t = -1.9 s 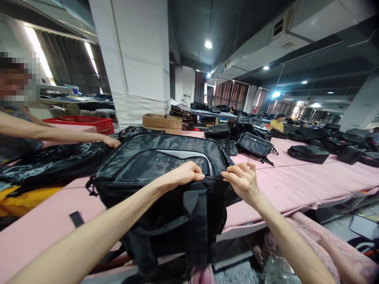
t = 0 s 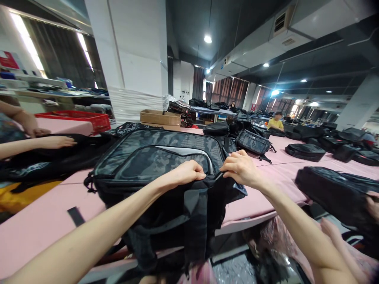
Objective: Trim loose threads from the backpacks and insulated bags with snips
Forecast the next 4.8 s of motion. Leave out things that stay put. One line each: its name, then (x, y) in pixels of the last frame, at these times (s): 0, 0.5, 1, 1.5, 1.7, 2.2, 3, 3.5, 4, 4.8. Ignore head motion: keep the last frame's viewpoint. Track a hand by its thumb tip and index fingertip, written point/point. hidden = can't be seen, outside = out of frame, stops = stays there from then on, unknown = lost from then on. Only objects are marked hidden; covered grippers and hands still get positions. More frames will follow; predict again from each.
black and grey camouflage backpack: (165, 186) (162, 191) (168, 184) (165, 188) (165, 189) (163, 191) (159, 194) (145, 196) (148, 193) (149, 194)
small black thread snips: (223, 171) (224, 175) (226, 209) (193, 218) (198, 213) (200, 218) (173, 221) (143, 223) (142, 219) (143, 217)
left hand: (205, 178)/(198, 181) (204, 179)/(197, 183) (183, 221)/(182, 213) (186, 225)/(185, 229) (184, 226)/(184, 230) (186, 223)/(181, 220) (139, 220)/(141, 218) (119, 250)/(137, 226) (132, 242)/(145, 221) (126, 234)/(131, 229)
right hand: (221, 175)/(220, 172) (223, 177)/(223, 174) (228, 213)/(227, 203) (199, 222)/(197, 215) (205, 217)/(201, 213) (202, 222)/(201, 213) (180, 222)/(175, 216) (152, 221)/(147, 215) (150, 218)/(147, 211) (151, 217)/(148, 209)

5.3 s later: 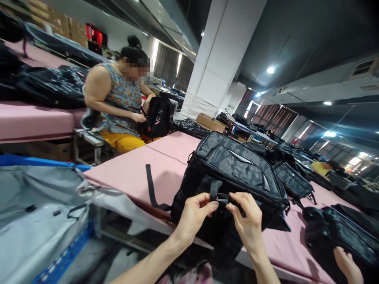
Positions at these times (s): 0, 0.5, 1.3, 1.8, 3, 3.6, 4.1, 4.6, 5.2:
black and grey camouflage backpack: (231, 188) (228, 188) (230, 185) (230, 186) (220, 211) (218, 214) (213, 214) (214, 216) (217, 217)
small black thread snips: (225, 200) (258, 204) (250, 211) (253, 218) (242, 194) (259, 220) outside outside outside
left hand: (219, 203)/(217, 205) (179, 208)/(188, 209) (213, 202)/(213, 213) (213, 190)/(214, 196) unknown
right hand: (231, 202)/(229, 196) (261, 206)/(261, 200) (238, 205)/(238, 216) (247, 210)/(243, 214) (242, 190)/(244, 190) (256, 219)/(253, 213) (209, 283)/(207, 277) outside outside/(227, 283)

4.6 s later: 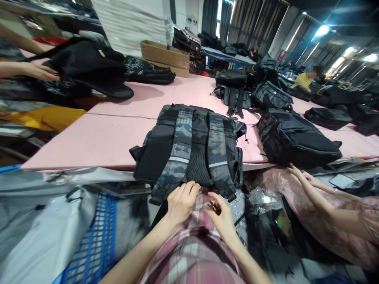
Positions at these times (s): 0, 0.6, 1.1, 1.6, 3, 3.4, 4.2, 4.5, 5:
small black thread snips: (214, 206) (214, 189) (213, 190) (220, 186) (225, 192) (224, 208) (251, 172) (248, 175) (246, 175)
left hand: (197, 188)/(199, 185) (197, 190)/(199, 194) (199, 190)/(200, 193) (195, 202)/(196, 205) (219, 200)/(220, 194) (216, 196)/(218, 193) (237, 172)/(236, 174) (239, 172)/(237, 175) (236, 173)/(236, 178)
right hand: (206, 207)/(208, 193) (213, 190)/(215, 187) (211, 190)/(214, 186) (219, 187)/(221, 185) (230, 191)/(228, 190) (223, 201)/(221, 190) (242, 172)/(246, 162) (247, 177)/(247, 174) (245, 175)/(243, 174)

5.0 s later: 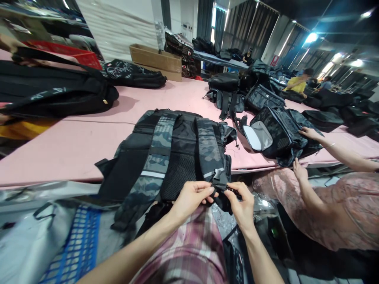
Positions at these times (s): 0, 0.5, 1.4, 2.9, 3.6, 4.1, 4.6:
black and grey camouflage backpack: (172, 159) (175, 162) (169, 159) (164, 161) (165, 161) (168, 160) (169, 159)
small black thread snips: (228, 189) (235, 185) (176, 218) (185, 221) (175, 241) (193, 207) (193, 207)
left hand: (215, 188)/(217, 193) (187, 228)/(197, 213) (150, 211)/(157, 210) (161, 231)/(163, 240) (160, 230)/(163, 229) (165, 220)/(169, 210) (163, 211)/(165, 217)
right hand: (227, 189)/(226, 187) (236, 189)/(237, 184) (160, 227)/(155, 228) (184, 222)/(181, 221) (174, 226)/(165, 227) (177, 212)/(181, 218) (188, 212)/(190, 200)

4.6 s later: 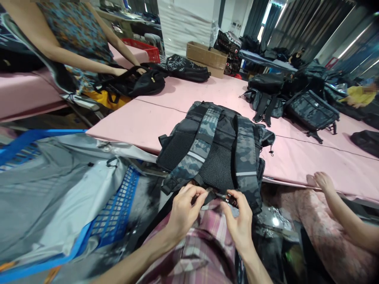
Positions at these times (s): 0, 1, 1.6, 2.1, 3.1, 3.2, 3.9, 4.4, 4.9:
small black thread snips: (229, 200) (222, 210) (210, 224) (213, 227) (229, 203) (231, 206) (232, 203) (230, 207) (215, 218)
left hand: (204, 193)/(204, 199) (201, 193)/(197, 193) (198, 204)/(194, 189) (196, 202)/(193, 180) (207, 198)/(206, 192) (208, 198)/(207, 192) (209, 197)/(208, 187) (207, 199)/(202, 195) (177, 212)/(174, 214)
right hand: (223, 202)/(226, 191) (210, 209)/(212, 196) (201, 217)/(198, 214) (202, 220)/(201, 218) (220, 195)/(221, 204) (222, 199)/(223, 206) (221, 196)/(221, 204) (219, 198)/(218, 210) (205, 224)/(208, 210)

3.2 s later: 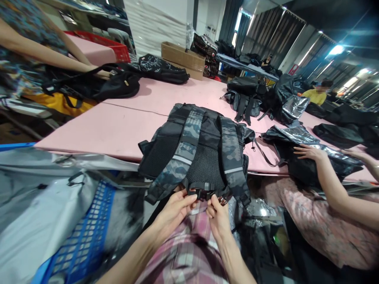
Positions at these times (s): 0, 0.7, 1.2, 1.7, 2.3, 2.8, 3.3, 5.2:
small black thread snips: (221, 201) (222, 198) (221, 201) (207, 216) (174, 194) (185, 191) (261, 203) (254, 206)
left hand: (199, 197)/(198, 192) (200, 196)/(198, 187) (198, 198)/(192, 195) (167, 217)/(164, 220) (156, 193)/(157, 198) (153, 206)/(154, 211) (245, 198)/(242, 202) (152, 170)/(178, 177)
right hand: (213, 196)/(214, 202) (211, 193)/(212, 201) (209, 195)/(210, 207) (198, 224)/(200, 210) (174, 192)/(175, 189) (186, 193)/(187, 191) (259, 202)/(258, 200) (243, 203)/(235, 185)

